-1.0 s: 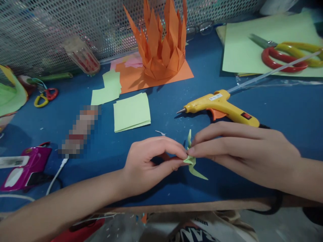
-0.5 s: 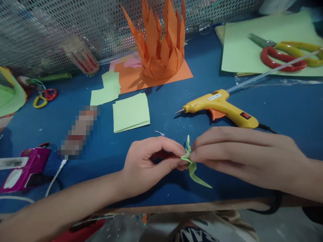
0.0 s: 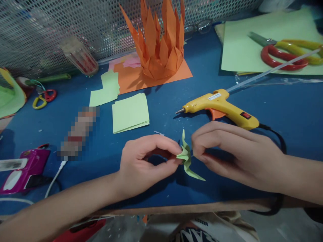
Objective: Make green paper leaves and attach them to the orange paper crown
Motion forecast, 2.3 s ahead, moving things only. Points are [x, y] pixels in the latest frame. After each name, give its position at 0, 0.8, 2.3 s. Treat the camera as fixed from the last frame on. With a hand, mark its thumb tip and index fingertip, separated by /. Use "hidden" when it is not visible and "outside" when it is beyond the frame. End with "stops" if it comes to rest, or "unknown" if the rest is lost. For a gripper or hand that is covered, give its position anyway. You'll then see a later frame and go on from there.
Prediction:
green folded paper leaves: [186, 156] [180, 149] [171, 145]
yellow hot glue gun: [217, 103] [217, 103] [259, 118]
left hand: [180, 159]/[184, 161] [173, 149]/[170, 150] [171, 150]/[168, 149]
right hand: [198, 153]/[198, 161] [213, 121]/[253, 120] [215, 131]/[236, 134]

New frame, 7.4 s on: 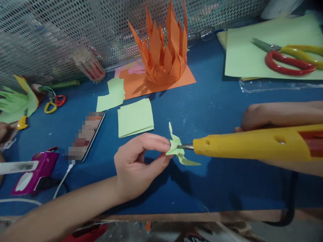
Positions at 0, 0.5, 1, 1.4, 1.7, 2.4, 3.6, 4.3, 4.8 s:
green folded paper leaves: [176, 147] [173, 146] [181, 154] [194, 171] [197, 175] [198, 176] [195, 170] [193, 173] [195, 174]
yellow hot glue gun: [250, 112] [243, 100] [228, 102] [232, 102] stops
left hand: [173, 151]/[172, 157] [169, 151]/[167, 156] [179, 158]/[176, 160] [191, 168]/[195, 160] [195, 170]/[189, 163] [196, 168]/[188, 168] [193, 163]/[189, 166] [198, 167]/[191, 171] [200, 170]/[193, 169]

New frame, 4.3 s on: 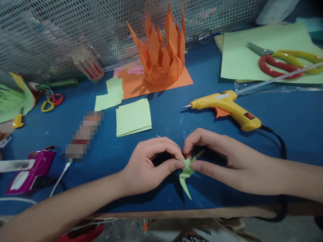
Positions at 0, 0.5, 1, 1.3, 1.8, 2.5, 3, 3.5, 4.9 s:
green folded paper leaves: [187, 169] [189, 171] [189, 168] [188, 167] [189, 168] [185, 150] [182, 148] [180, 150] [172, 137]
left hand: [191, 164]/[185, 168] [194, 167]/[188, 166] [188, 162]/[184, 164] [188, 163]/[182, 164] [189, 163]/[185, 166] [180, 147]/[170, 149] [180, 147]/[170, 144] [175, 140]/[172, 138] [170, 147]/[154, 148]
right hand: [188, 161]/[186, 158] [188, 160]/[192, 166] [187, 162]/[192, 163] [185, 162]/[190, 161] [186, 163]/[192, 164] [188, 168]/[188, 149] [187, 153]/[192, 154] [187, 149]/[191, 146] [184, 146]/[182, 139]

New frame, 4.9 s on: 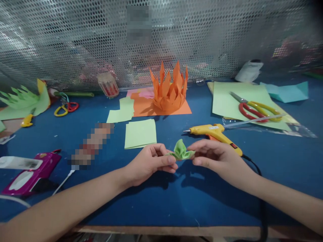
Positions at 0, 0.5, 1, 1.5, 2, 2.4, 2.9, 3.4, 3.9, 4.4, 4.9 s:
green folded paper leaves: [181, 153] [183, 159] [177, 164] [177, 174] [180, 167] [175, 165] [182, 165] [179, 155] [184, 164] [179, 155] [177, 150]
orange paper crown: [170, 93] [170, 93] [170, 93] [164, 95] [170, 100] [174, 107] stops
left hand: [181, 159]/[165, 160] [181, 170]/[173, 165] [172, 174]/[171, 167] [173, 188]/[155, 172] [173, 176]/[165, 166] [171, 153]/[169, 159] [173, 154]/[178, 157] [175, 157]/[169, 150] [179, 170]/[176, 161] [173, 159]/[168, 158] [176, 159]/[166, 155]
right hand: [189, 160]/[187, 156] [196, 161]/[193, 162] [189, 145]/[181, 148] [165, 92]/[167, 86] [174, 110]/[180, 82] [198, 122]/[207, 96] [178, 178]/[180, 157] [173, 158]/[175, 154] [174, 166]/[178, 162] [179, 168]/[178, 144] [190, 155]/[190, 161]

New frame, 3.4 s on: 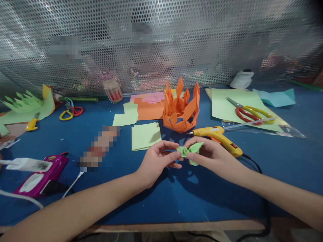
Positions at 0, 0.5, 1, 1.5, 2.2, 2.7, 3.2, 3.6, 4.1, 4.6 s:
green folded paper leaves: [189, 152] [194, 160] [188, 152] [187, 147] [185, 152] [179, 149] [183, 148] stops
yellow hot glue gun: [216, 134] [216, 134] [216, 134] [216, 134] [216, 134] [215, 133] [223, 127] [230, 123] [238, 135] [234, 144]
left hand: [186, 153]/[179, 148] [189, 166]/[186, 159] [183, 156]/[177, 156] [186, 155]/[176, 153] [189, 166]/[183, 148] [185, 157]/[172, 142] [186, 151]/[183, 142] [183, 148]/[180, 140] [186, 152]/[180, 142] [185, 152]/[179, 141]
right hand: [184, 154]/[184, 152] [186, 162]/[187, 159] [190, 163]/[186, 143] [199, 151]/[200, 157] [196, 154]/[199, 157] [207, 140]/[223, 143] unknown

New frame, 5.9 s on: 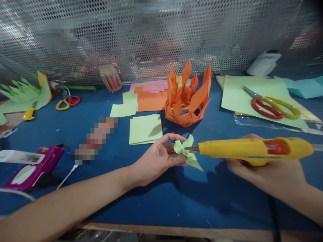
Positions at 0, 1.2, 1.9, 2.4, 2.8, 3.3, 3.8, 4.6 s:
green folded paper leaves: [186, 150] [168, 135] stops
yellow hot glue gun: [256, 149] [251, 147] [251, 146] [253, 143] [252, 147] [250, 147] [248, 148] [258, 133]
left hand: [191, 156]/[184, 142] [185, 152]/[182, 152] [177, 148]/[172, 155] [174, 146]/[171, 167] [184, 152]/[183, 151] [183, 151]/[182, 156] [170, 141]/[169, 152] outside
right hand: [225, 155]/[232, 152] [219, 154]/[226, 157] [220, 152]/[226, 157] [221, 153]/[227, 158] [218, 153]/[224, 156] [219, 154]/[223, 154] [217, 155]/[223, 155] [219, 145]/[242, 163]

